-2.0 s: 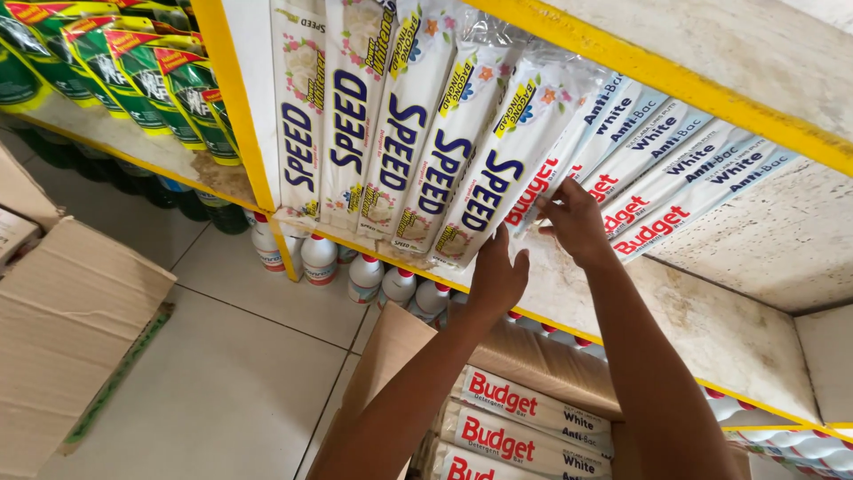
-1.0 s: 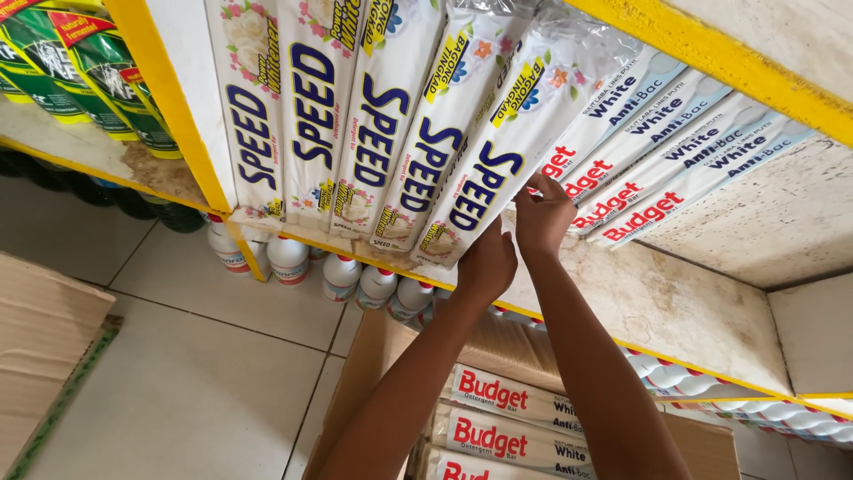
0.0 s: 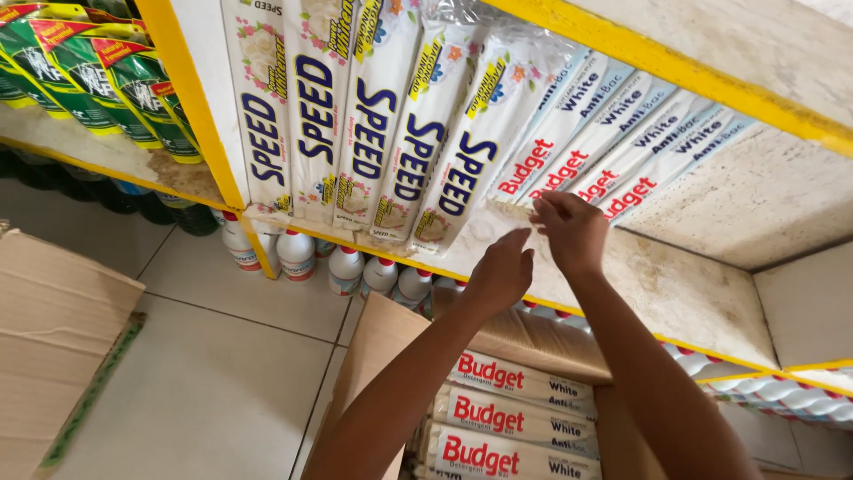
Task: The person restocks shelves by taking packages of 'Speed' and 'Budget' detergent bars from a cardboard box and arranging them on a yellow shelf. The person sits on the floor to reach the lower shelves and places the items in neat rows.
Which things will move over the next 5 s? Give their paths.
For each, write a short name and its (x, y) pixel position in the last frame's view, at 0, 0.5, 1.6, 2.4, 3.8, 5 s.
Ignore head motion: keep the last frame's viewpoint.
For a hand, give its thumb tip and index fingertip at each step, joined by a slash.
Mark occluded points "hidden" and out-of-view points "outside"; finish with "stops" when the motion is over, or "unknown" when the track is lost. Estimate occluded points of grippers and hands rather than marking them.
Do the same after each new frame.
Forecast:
white Budget detergent bar: (514, 460) (514, 460) (521, 478) (573, 348) (556, 132) (547, 128)
left hand: (531, 253)/(528, 231) (489, 400)/(477, 403) (482, 455)/(480, 446) (519, 377)/(517, 367) (510, 213)/(502, 177) (507, 222)/(501, 185)
right hand: (540, 205)/(541, 201) (538, 421)/(524, 417) outside (536, 401)/(528, 391) (530, 176)/(535, 182) (524, 180)/(535, 173)

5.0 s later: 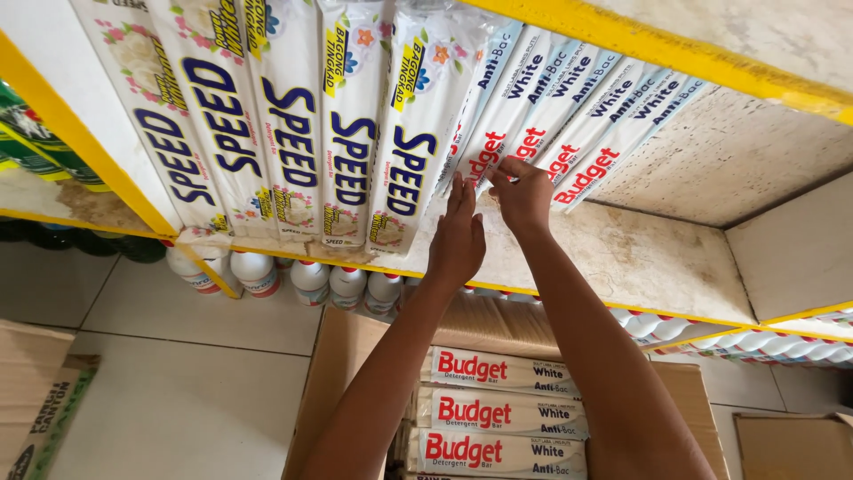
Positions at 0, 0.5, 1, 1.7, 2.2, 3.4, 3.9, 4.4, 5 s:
white Budget detergent bar: (503, 372) (503, 372) (503, 372) (513, 376) (527, 416) (533, 132) (523, 121) (519, 120) (527, 122)
left hand: (478, 218)/(467, 180) (498, 278)/(497, 274) (450, 373)/(439, 369) (451, 355)/(435, 354) (447, 443)/(445, 424) (507, 194)/(499, 191) (497, 177)/(487, 181) (491, 174)/(483, 180) (493, 179)/(482, 191)
right hand: (490, 172)/(501, 161) (540, 255)/(534, 246) (514, 417)/(499, 406) (515, 411)/(499, 412) (511, 444)/(502, 440) (538, 171)/(543, 155) (530, 159)/(535, 158) (523, 157)/(529, 161) (518, 186)/(533, 170)

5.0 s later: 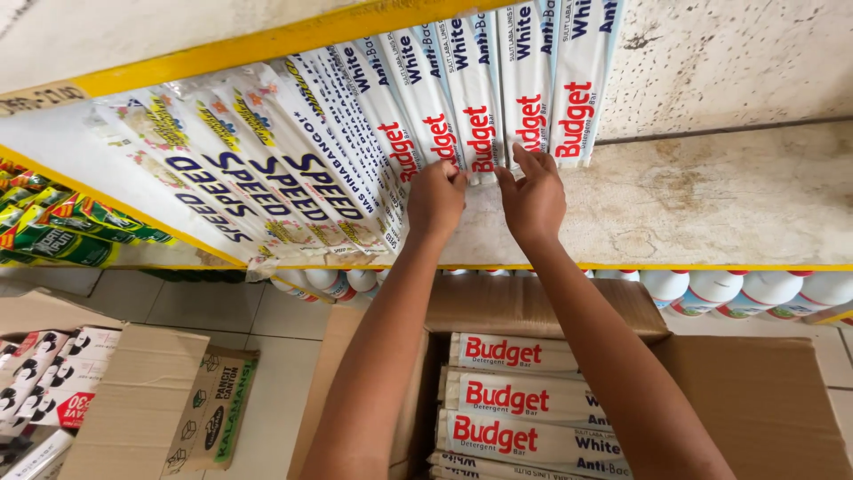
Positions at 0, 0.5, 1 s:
left hand: (468, 171)/(461, 187) (489, 352)/(484, 350) (499, 405)/(507, 386)
right hand: (498, 171)/(514, 147) (540, 308)/(539, 296) (570, 446)/(558, 445)

